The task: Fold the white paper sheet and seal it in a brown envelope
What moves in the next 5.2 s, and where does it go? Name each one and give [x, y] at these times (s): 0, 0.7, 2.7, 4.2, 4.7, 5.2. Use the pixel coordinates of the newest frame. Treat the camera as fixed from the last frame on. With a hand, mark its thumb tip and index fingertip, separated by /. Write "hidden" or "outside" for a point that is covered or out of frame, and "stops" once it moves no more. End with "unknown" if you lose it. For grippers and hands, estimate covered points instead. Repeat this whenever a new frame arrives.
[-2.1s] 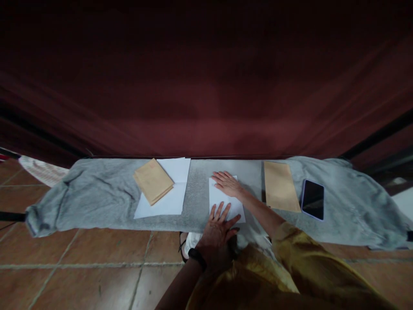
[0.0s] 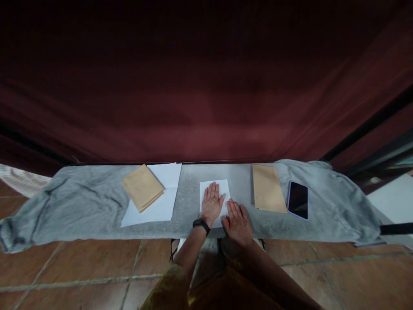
left hand: [223, 197]/[218, 186] [207, 201]/[202, 189] [200, 214]/[199, 204] [203, 214]/[199, 203] [204, 214]/[200, 203] [217, 216]/[219, 202]
right hand: [225, 218]/[227, 203] [221, 209]/[221, 196] [230, 225]/[228, 211] [234, 210]/[234, 200] [234, 211]/[233, 201] [229, 212]/[226, 202]

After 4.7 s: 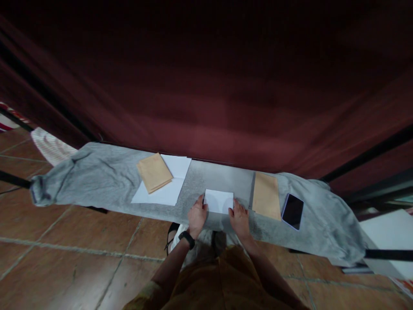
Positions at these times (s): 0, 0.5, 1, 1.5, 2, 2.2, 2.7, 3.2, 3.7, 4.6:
left hand: [205, 206]/[203, 196] [217, 210]/[220, 199] [216, 208]/[219, 196] [212, 203]/[209, 192] [214, 205]/[212, 193] [227, 209]/[226, 198] [216, 203]/[213, 192] [210, 205]/[211, 193] [215, 204]/[213, 193] [204, 211]/[208, 200]
right hand: [232, 209]/[233, 201] [228, 209]/[227, 200] [217, 204]/[217, 194] [222, 205]/[225, 195] [229, 208]/[231, 197] [231, 210]/[230, 198] [230, 208]/[231, 197] [213, 202]/[214, 193] [224, 205]/[227, 195] [228, 207]/[231, 197]

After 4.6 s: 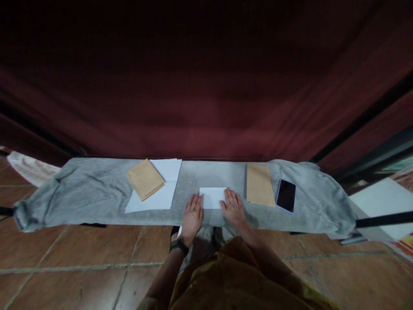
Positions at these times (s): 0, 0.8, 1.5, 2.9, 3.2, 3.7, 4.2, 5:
left hand: [200, 209]/[202, 198] [202, 203]/[205, 201] [201, 203]/[197, 193] [209, 201]/[202, 191] [208, 201]/[202, 191] [207, 202]/[203, 192] [201, 201]/[195, 191] [216, 201]/[210, 191]
right hand: [223, 202]/[225, 191] [225, 204]/[223, 196] [225, 193]/[224, 193] [221, 201]/[223, 191] [221, 200]/[224, 190] [213, 204]/[214, 193] [221, 204]/[222, 193] [222, 204]/[223, 193]

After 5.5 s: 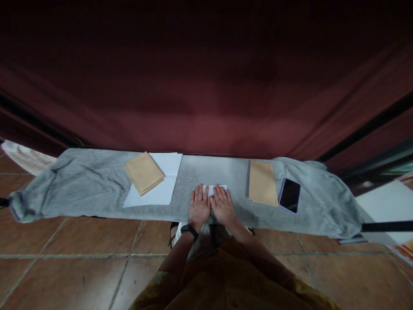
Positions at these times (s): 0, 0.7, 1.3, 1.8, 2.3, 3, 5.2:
left hand: [208, 199]/[207, 187] [212, 202]/[214, 191] [214, 203]/[215, 191] [213, 202]/[215, 190] [217, 203]/[219, 189] [209, 199]/[208, 187] [200, 196]/[200, 185]
right hand: [214, 200]/[216, 189] [215, 200]/[215, 189] [224, 202]/[225, 190] [229, 202]/[229, 191] [213, 198]/[212, 187] [216, 197]/[218, 187] [231, 197]/[231, 189]

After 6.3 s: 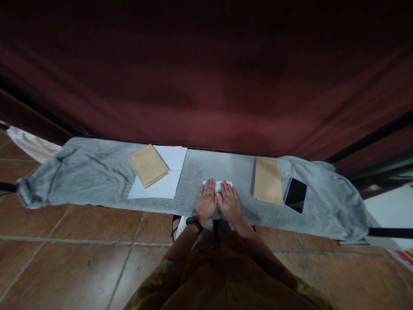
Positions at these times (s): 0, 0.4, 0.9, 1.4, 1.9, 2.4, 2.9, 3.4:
left hand: [215, 196]/[216, 183] [213, 192]/[208, 181] [231, 205]/[231, 189] [221, 201]/[222, 189] [221, 202]/[222, 189] [218, 200]/[221, 188] [215, 193]/[212, 181] [206, 193]/[204, 181]
right hand: [220, 196]/[221, 185] [225, 197]/[227, 185] [227, 201]/[226, 188] [228, 199]/[228, 187] [233, 204]/[234, 191] [224, 200]/[223, 189] [224, 197]/[226, 186] [225, 196]/[229, 185]

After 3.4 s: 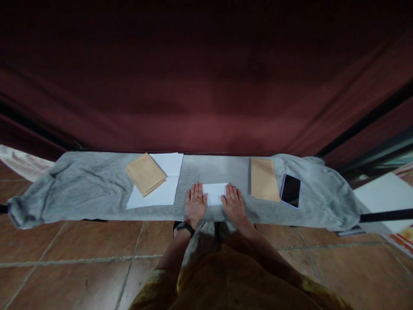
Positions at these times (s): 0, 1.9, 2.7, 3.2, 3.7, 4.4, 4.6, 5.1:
left hand: [204, 196]/[201, 185] [204, 196]/[201, 185] [217, 204]/[218, 191] [212, 206]/[209, 193] [221, 202]/[219, 190] [213, 197]/[208, 186] stops
right hand: [223, 198]/[226, 187] [230, 198]/[229, 189] [219, 199]/[217, 190] [220, 206]/[222, 192] [226, 206]/[224, 193] [224, 204]/[224, 192] [217, 198]/[218, 188] [216, 198]/[218, 186]

